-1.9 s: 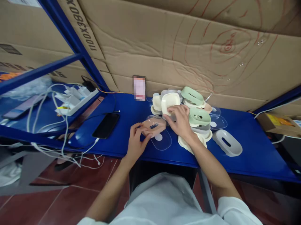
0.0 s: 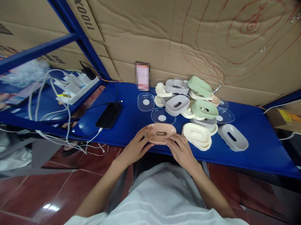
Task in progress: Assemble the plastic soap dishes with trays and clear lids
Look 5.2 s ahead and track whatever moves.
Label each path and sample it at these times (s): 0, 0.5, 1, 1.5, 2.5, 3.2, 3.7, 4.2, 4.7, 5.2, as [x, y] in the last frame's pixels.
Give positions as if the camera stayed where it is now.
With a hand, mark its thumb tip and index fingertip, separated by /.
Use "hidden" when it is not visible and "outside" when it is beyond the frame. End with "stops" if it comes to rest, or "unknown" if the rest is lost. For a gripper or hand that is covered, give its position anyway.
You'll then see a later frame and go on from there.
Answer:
pink slotted soap dish: [161, 133] [158, 132] [156, 134] [156, 135] [155, 136] [133, 105] stops
clear lid with sticker: [146, 101] [146, 101] [146, 101] [142, 116] [155, 134] [133, 103] stops
cream oval tray: [196, 134] [196, 134] [196, 134] [196, 134] [196, 134] [193, 133] [158, 140] hidden hidden hidden
grey slotted soap dish: [177, 104] [177, 104] [177, 104] [177, 104] [177, 104] [177, 104] [177, 105] [160, 138] [159, 133] [149, 137]
left hand: [152, 144]/[156, 137] [150, 141]/[153, 133] [142, 126]/[147, 121] [129, 120]/[129, 120] [151, 145]/[149, 134] [155, 126]/[159, 115] [154, 152]/[156, 146] [152, 149]/[154, 139] [153, 146]/[157, 137] [146, 149]/[146, 141]
right hand: [169, 144]/[164, 140] [164, 142]/[160, 136] [163, 145]/[157, 140] [164, 145]/[173, 138] [161, 144]/[156, 133] [195, 145]/[193, 139] [175, 124]/[173, 113] [161, 151]/[155, 146] [163, 143]/[160, 134] [173, 128]/[165, 122]

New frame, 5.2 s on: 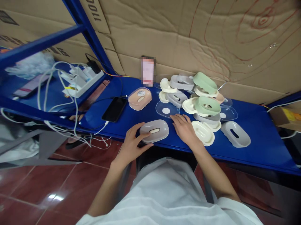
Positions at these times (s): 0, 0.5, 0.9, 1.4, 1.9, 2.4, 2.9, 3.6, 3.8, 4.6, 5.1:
grey slotted soap dish: [154, 131] [163, 131] [163, 131] [161, 132] [161, 130] [130, 116] stops
clear lid with sticker: [168, 109] [175, 124] [163, 129] [162, 130] [161, 128] [129, 114] stops
cream oval tray: [204, 133] [204, 133] [204, 133] [204, 133] [204, 133] [191, 132] [175, 132] hidden hidden hidden hidden
green slotted soap dish: [207, 106] [207, 106] [207, 106] [207, 106] [207, 106] [207, 106] [205, 108] [170, 130] stops
clear lid with sticker: [228, 113] [228, 113] [228, 113] [228, 113] [228, 113] [228, 113] [228, 113] [228, 113] [228, 113] [228, 112] [170, 126]
left hand: [151, 142]/[151, 134] [158, 141]/[155, 121] [158, 141]/[160, 127] [157, 142]/[159, 128] [156, 139]/[154, 128] [150, 131]/[150, 120] [163, 140]/[166, 138] [162, 140]/[164, 134] [162, 139]/[163, 134] [164, 140]/[164, 130] [164, 139]/[163, 128]
right hand: [177, 123]/[170, 117] [189, 114]/[182, 113] [171, 130]/[168, 119] [165, 141]/[161, 128] [170, 140]/[168, 126] [185, 142]/[177, 133] [201, 120]/[201, 114] [189, 134]/[184, 127] [214, 129]/[215, 121] [237, 122]/[230, 120] [188, 131]/[189, 121]

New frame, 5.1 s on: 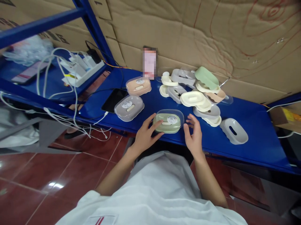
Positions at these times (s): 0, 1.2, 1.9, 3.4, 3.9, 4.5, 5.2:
green slotted soap dish: [167, 122] [156, 99] [154, 98] stops
clear lid with sticker: [169, 119] [156, 97] stops
cream oval tray: [192, 99] [192, 99] [190, 104] [174, 122] stops
left hand: [162, 132]/[162, 121] [157, 109]/[154, 100] [169, 126]/[171, 112] [172, 130]/[171, 121] [171, 131]/[171, 121] [167, 126]/[169, 125] [164, 127]/[169, 125]
right hand: [187, 125]/[188, 115] [173, 132]/[170, 124] [184, 114]/[181, 111] [181, 125]/[177, 122] [182, 125]/[177, 122] [181, 125]/[177, 121] [195, 109]/[197, 102]

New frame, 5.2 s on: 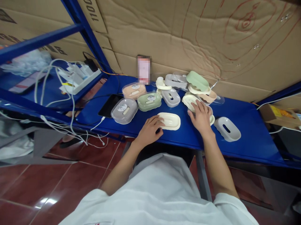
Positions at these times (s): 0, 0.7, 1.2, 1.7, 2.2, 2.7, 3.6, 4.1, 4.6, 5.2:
cream oval tray: [169, 121] [169, 122] [169, 122] [169, 122] [163, 129] hidden hidden hidden hidden hidden
grey slotted soap dish: [171, 96] [172, 98] [172, 103] [176, 104] [170, 117] [165, 127] [160, 123] [145, 119] [141, 119] [141, 119]
cream oval tray: hidden hidden hidden [165, 102] [169, 109] stops
clear lid with sticker: hidden hidden hidden hidden [172, 103] [172, 103] [169, 108] [171, 105] [142, 117] [142, 117]
left hand: [160, 129]/[165, 127] [162, 129]/[164, 128] [162, 129]/[164, 128] [163, 130]/[164, 129] [156, 135]/[159, 124] [157, 135]/[161, 131] [158, 133]/[157, 124] [147, 130]/[139, 118] [143, 130]/[139, 121] [143, 129]/[137, 122]
right hand: [189, 110]/[190, 103] [172, 105]/[171, 102] [172, 98]/[173, 93] [174, 107]/[174, 101] [180, 128]/[174, 123] [172, 141]/[166, 135] [171, 118]/[172, 107] [175, 112]/[173, 104] [153, 124]/[145, 119] [152, 123]/[142, 118]

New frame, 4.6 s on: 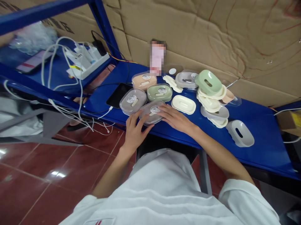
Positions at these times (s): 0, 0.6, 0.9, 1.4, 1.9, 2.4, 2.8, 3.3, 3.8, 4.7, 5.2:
cream oval tray: [183, 104] [183, 104] [184, 104] [189, 122] [184, 131] hidden hidden hidden hidden hidden hidden
grey slotted soap dish: [215, 113] [215, 113] [215, 113] [214, 115] [185, 122] [184, 124] [183, 125] [181, 124] [182, 124] [172, 107] [145, 74]
green slotted soap dish: [208, 83] [208, 83] [208, 83] [208, 83] [208, 83] [210, 105] stops
clear lid with sticker: [187, 79] [187, 79] [187, 79] [187, 79] [187, 79] [187, 79] [190, 79] [197, 99] [183, 121] [172, 103] [145, 70]
left hand: [152, 125]/[149, 115] [151, 124]/[147, 116] [153, 122]/[146, 116] [179, 129]/[180, 127] [173, 132]/[178, 127] [173, 132]/[177, 128] [173, 132]/[176, 129] [174, 133]/[175, 127] [175, 133]/[176, 118] [166, 118]/[158, 102] [151, 82]/[135, 69]
right hand: [162, 119]/[155, 114] [162, 119]/[152, 112] [179, 114]/[178, 104] [219, 121]/[216, 115] [188, 136]/[182, 129] [205, 121]/[205, 110] [190, 87]/[193, 74] [204, 106]/[204, 99] [186, 135]/[188, 124] [193, 134]/[201, 122] [192, 133]/[194, 122]

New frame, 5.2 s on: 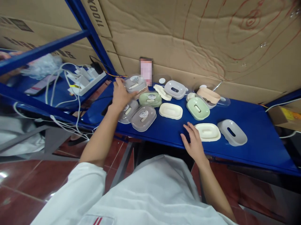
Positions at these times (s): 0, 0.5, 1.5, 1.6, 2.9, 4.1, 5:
cream oval tray: [207, 132] [207, 132] [177, 136] [175, 135] hidden hidden hidden
green slotted soap dish: [198, 108] [198, 108] [198, 107] [197, 107] [172, 130] stops
clear lid with sticker: hidden hidden hidden hidden [204, 95] [203, 88] [171, 128]
left hand: [141, 92]/[126, 83] [138, 93]/[122, 76] [169, 144]/[170, 138] [166, 143]/[169, 134] [164, 139]/[166, 135] [164, 138]/[165, 134] [165, 140]/[165, 123]
right hand: [183, 135]/[183, 124] [184, 137]/[182, 127] [197, 117]/[197, 112] [199, 118]/[199, 112] [181, 138]/[175, 132] [195, 100]/[204, 85] [175, 141]/[171, 128]

